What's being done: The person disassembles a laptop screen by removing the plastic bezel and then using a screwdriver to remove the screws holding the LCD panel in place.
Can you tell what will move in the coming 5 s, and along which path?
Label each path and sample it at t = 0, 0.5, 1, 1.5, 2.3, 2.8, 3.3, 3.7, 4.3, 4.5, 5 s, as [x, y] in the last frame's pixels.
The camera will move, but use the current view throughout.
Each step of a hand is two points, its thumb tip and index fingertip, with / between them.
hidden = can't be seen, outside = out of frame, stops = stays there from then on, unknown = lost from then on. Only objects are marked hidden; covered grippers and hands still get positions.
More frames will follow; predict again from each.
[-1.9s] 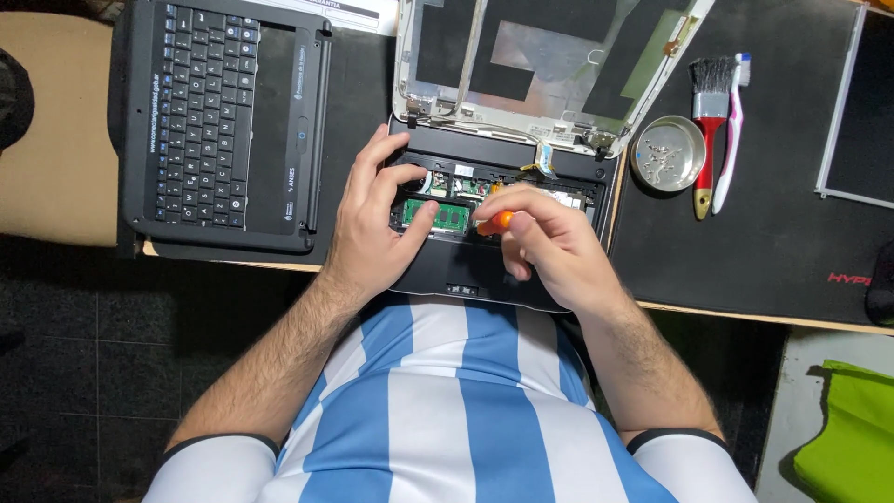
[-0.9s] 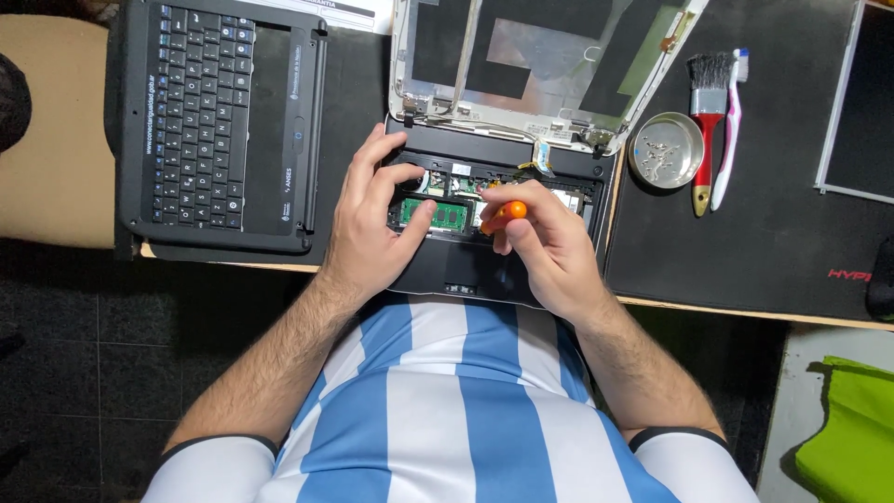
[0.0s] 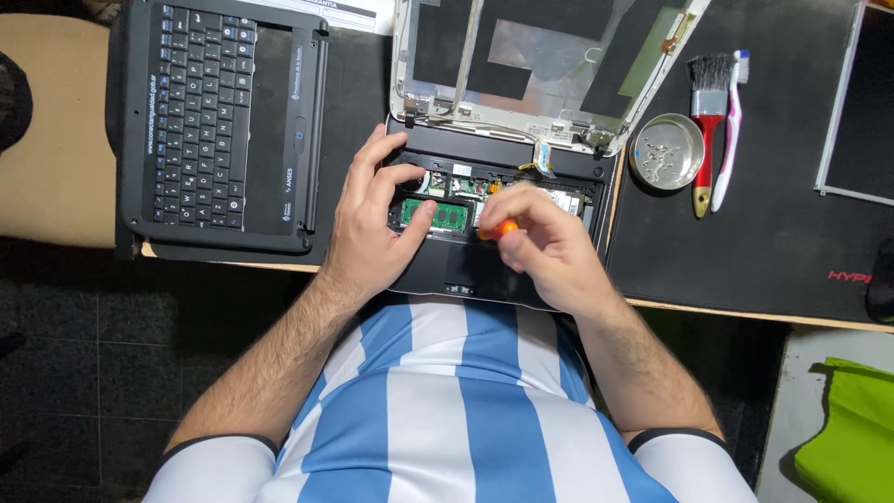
orange-handled screwdriver: [499, 229] [498, 217] [550, 216] [735, 165] [498, 146] [496, 158] [493, 167] [495, 169] [495, 162] [499, 164] [493, 160]
right hand: [505, 232]/[490, 223] [514, 222]/[481, 185] [589, 211]/[562, 188] [717, 157]/[721, 154] [483, 158]/[500, 111] [485, 163]/[501, 126] [476, 172]/[484, 143] [501, 172]/[501, 143] [518, 147]/[487, 155] [509, 159]/[501, 144] [501, 157]/[489, 145]

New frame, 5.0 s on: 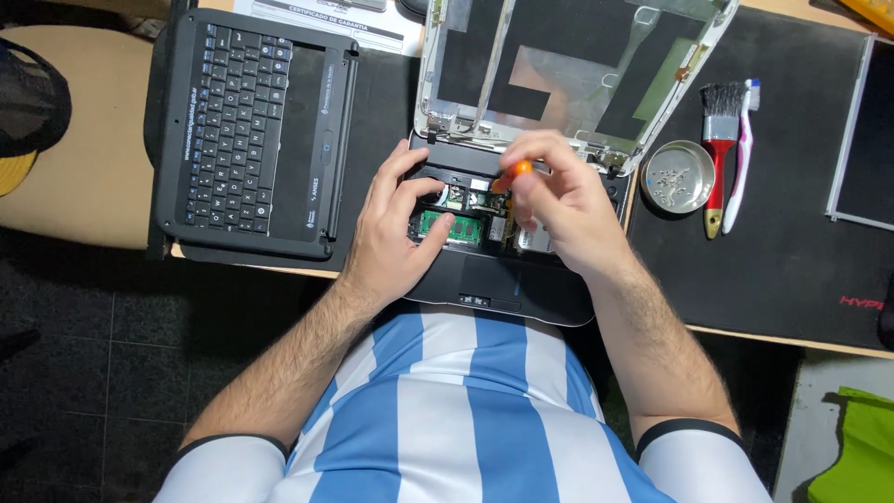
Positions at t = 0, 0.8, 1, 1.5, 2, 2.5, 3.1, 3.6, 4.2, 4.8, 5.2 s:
orange-handled screwdriver: [510, 176] [512, 172] [510, 176] [528, 168] [709, 199] [772, 219] [523, 152] [443, 117] [432, 143] [435, 137] [438, 139]
left hand: [450, 213]/[442, 187] [450, 212]/[442, 186] [450, 212]/[442, 186] [450, 213]/[442, 187] [451, 212]/[443, 186] [397, 194]/[402, 155] [392, 203]/[411, 173] [396, 200]/[418, 179] stops
right hand: [518, 174]/[506, 162] [539, 159]/[497, 149] [509, 179]/[500, 158] [543, 161]/[523, 144] [719, 187]/[724, 182] [760, 200]/[756, 196] [498, 172]/[547, 96] [422, 134]/[441, 82] [416, 155]/[410, 122] [456, 121]/[418, 114] [452, 120]/[437, 117]

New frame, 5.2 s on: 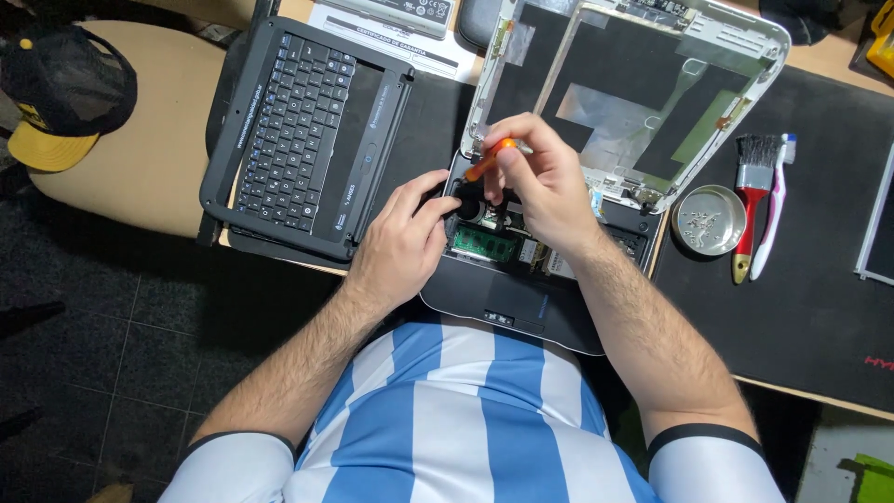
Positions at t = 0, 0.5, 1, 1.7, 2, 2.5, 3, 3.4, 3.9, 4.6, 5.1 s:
orange-handled screwdriver: [486, 162] [488, 164] [490, 178] [498, 155] [587, 173] [808, 244] [621, 203] [460, 211] [451, 239] [459, 234] [461, 234]
right hand: [502, 146]/[487, 142] [499, 153]/[488, 143] [475, 182]/[476, 155] [509, 149]/[489, 129] [627, 174]/[599, 146] [796, 227]/[784, 223] [586, 216]/[635, 162] [447, 227]/[443, 184] [438, 250]/[431, 220] [455, 243]/[449, 225] [456, 245]/[454, 225]

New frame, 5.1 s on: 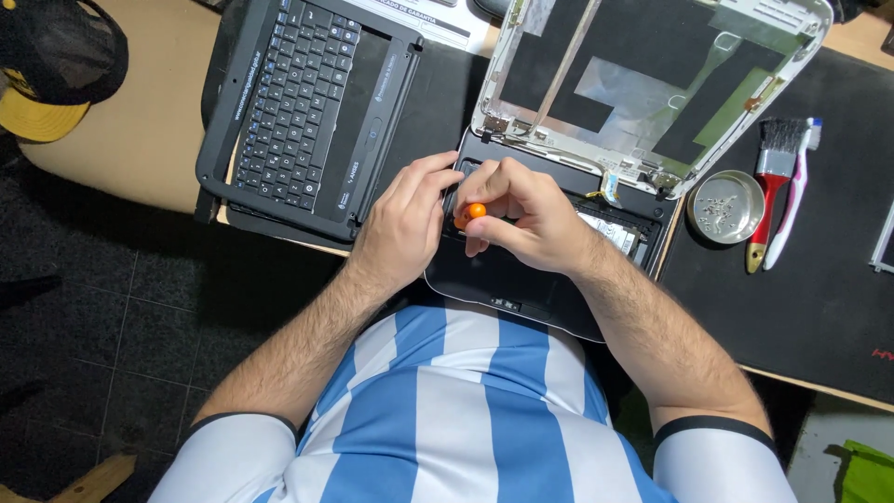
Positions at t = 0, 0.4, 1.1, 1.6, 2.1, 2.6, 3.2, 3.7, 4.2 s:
orange-handled screwdriver: [471, 214] [472, 212] [474, 218] [465, 224] [473, 222] [467, 214] [465, 214] [477, 219] [483, 187]
right hand: [466, 226]/[464, 204] [473, 220]/[471, 203] [479, 225]/[465, 214] [475, 219]/[444, 202] [463, 233]/[456, 210] [480, 196]/[445, 213] [472, 210]/[449, 213] [456, 252]/[455, 204] [489, 184]/[464, 163]

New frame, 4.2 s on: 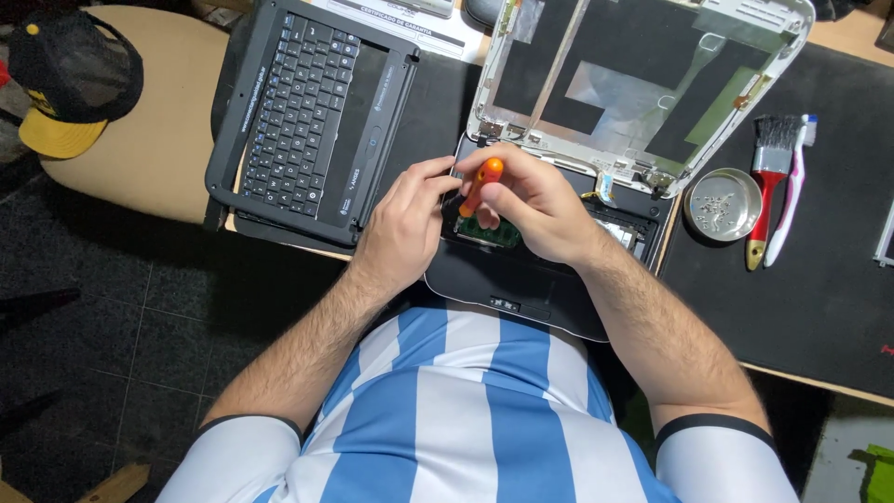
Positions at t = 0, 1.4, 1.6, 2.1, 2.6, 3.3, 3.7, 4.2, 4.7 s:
orange-handled screwdriver: [478, 190] [713, 250] [643, 243] [594, 222] [617, 225] [534, 253] stops
left hand: [433, 197]/[457, 183] [429, 195]/[459, 181] [428, 196]/[459, 178] [434, 208]/[470, 195] [523, 257]/[533, 243] [521, 256]/[527, 247] stops
right hand: [483, 187]/[459, 168] [684, 240]/[681, 239] [614, 239]/[617, 230] [568, 232]/[618, 185] [590, 231]/[634, 183] [554, 256]/[556, 242] [546, 260]/[552, 233] stops

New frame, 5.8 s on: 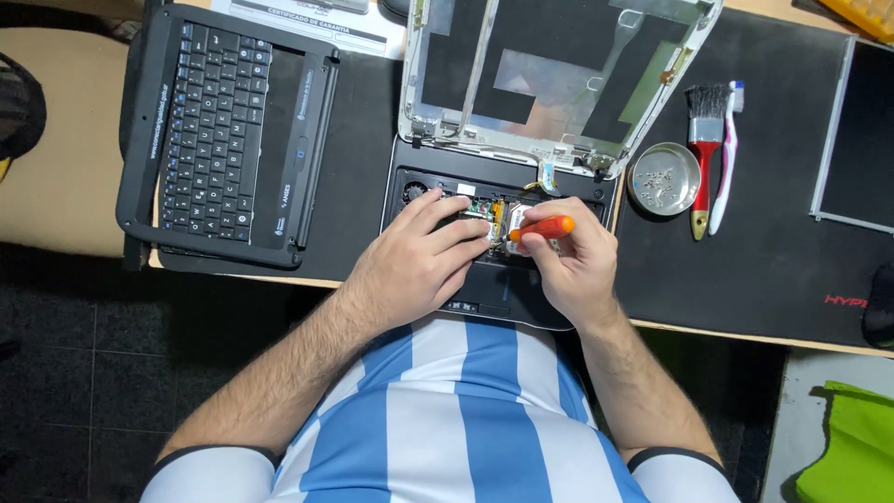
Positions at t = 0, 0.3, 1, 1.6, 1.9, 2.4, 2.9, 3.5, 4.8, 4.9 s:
orange-handled screwdriver: [538, 229] [528, 237] [526, 248] [517, 238] [518, 243] [526, 227] [623, 218] [752, 201] [722, 215] [723, 215]
left hand: [470, 258]/[484, 243] [469, 259]/[484, 244] [470, 260]/[482, 244] [473, 258]/[483, 244] [472, 260]/[482, 244] [472, 259]/[484, 243] [472, 259]/[484, 243] [472, 257]/[490, 232] [497, 256]/[495, 224] [499, 247]/[496, 222]
right hand: [524, 237]/[526, 210] [510, 240]/[517, 220] [512, 265]/[533, 223] [534, 238]/[508, 230] [516, 253]/[518, 228] [543, 231]/[520, 208] [683, 228]/[653, 197] [742, 183]/[730, 179] [703, 201]/[706, 197] [705, 202]/[707, 197]

